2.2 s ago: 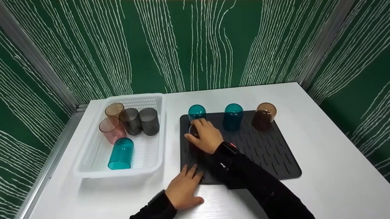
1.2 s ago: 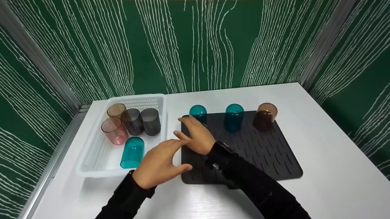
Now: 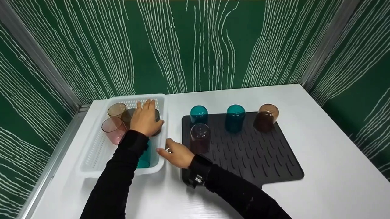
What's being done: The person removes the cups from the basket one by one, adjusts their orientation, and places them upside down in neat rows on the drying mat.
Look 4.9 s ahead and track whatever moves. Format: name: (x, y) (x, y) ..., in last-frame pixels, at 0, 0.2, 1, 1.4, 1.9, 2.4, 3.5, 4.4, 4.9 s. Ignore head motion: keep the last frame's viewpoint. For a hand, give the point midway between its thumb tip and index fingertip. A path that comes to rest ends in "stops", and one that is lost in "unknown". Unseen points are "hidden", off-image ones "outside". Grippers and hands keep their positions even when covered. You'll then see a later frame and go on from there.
smoky gray plastic cup: (153, 122) (153, 122) (152, 123) (149, 118) (143, 114) (150, 107) (196, 131) (233, 124) (240, 131)
left hand: (166, 109) (163, 113) (163, 122) (161, 118) (156, 113) (161, 109) (197, 135) (214, 169) (213, 189)
right hand: (169, 148) (169, 149) (170, 151) (169, 151) (169, 149) (182, 124) (210, 118) (241, 113) (242, 122)

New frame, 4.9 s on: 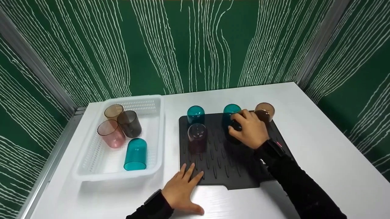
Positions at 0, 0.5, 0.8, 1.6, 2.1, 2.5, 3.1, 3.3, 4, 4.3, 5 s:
right hand: (238, 121) (234, 129) (233, 129) (227, 122) (202, 127) (181, 135) (166, 142) (163, 147) (165, 149) stops

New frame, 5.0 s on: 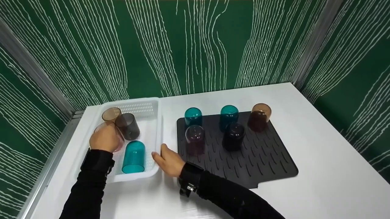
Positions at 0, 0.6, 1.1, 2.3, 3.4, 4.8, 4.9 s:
pink plastic cup: (109, 136) (117, 119) (153, 120) (197, 135) (267, 123) (267, 134) (266, 134)
left hand: (123, 132) (129, 118) (158, 124) (197, 146) (210, 181) unknown
right hand: (164, 152) (166, 144) (181, 116) (208, 124) (277, 112) (266, 126) (265, 125)

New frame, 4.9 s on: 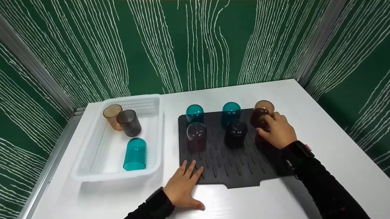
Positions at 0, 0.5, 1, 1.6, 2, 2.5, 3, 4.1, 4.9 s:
smoky gray plastic cup: (129, 123) (129, 123) (129, 123) (129, 123) (129, 123) (129, 123) (131, 124) (152, 113) (182, 129)
right hand: (268, 123) (264, 116) (238, 113) (197, 124) (177, 138) (167, 146) (166, 151) (166, 153) (208, 114)

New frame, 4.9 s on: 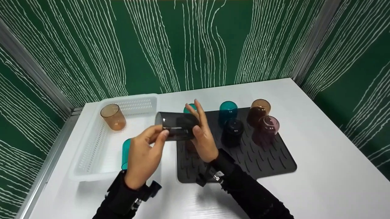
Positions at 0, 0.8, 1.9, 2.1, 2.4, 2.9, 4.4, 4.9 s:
smoky gray plastic cup: (177, 126) (197, 135) (198, 156) stops
left hand: (176, 128) (192, 144) (200, 180) stops
right hand: (204, 112) (206, 126) (198, 151) (196, 153) (192, 156) (192, 156) (174, 130) (161, 135)

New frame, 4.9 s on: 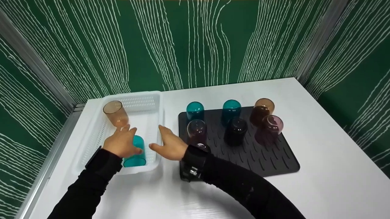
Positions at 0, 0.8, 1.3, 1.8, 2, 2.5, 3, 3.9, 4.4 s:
teal plastic cup: (135, 151) (134, 150) (133, 144) (136, 143) (136, 143) (137, 143) (133, 143) (146, 114) (176, 123)
left hand: (147, 139) (143, 153) (135, 134) (134, 134) (139, 133) (149, 142) (144, 145) (147, 123) (174, 127)
right hand: (164, 133) (163, 149) (163, 150) (163, 150) (163, 150) (163, 150) (162, 149) (181, 107) (191, 109)

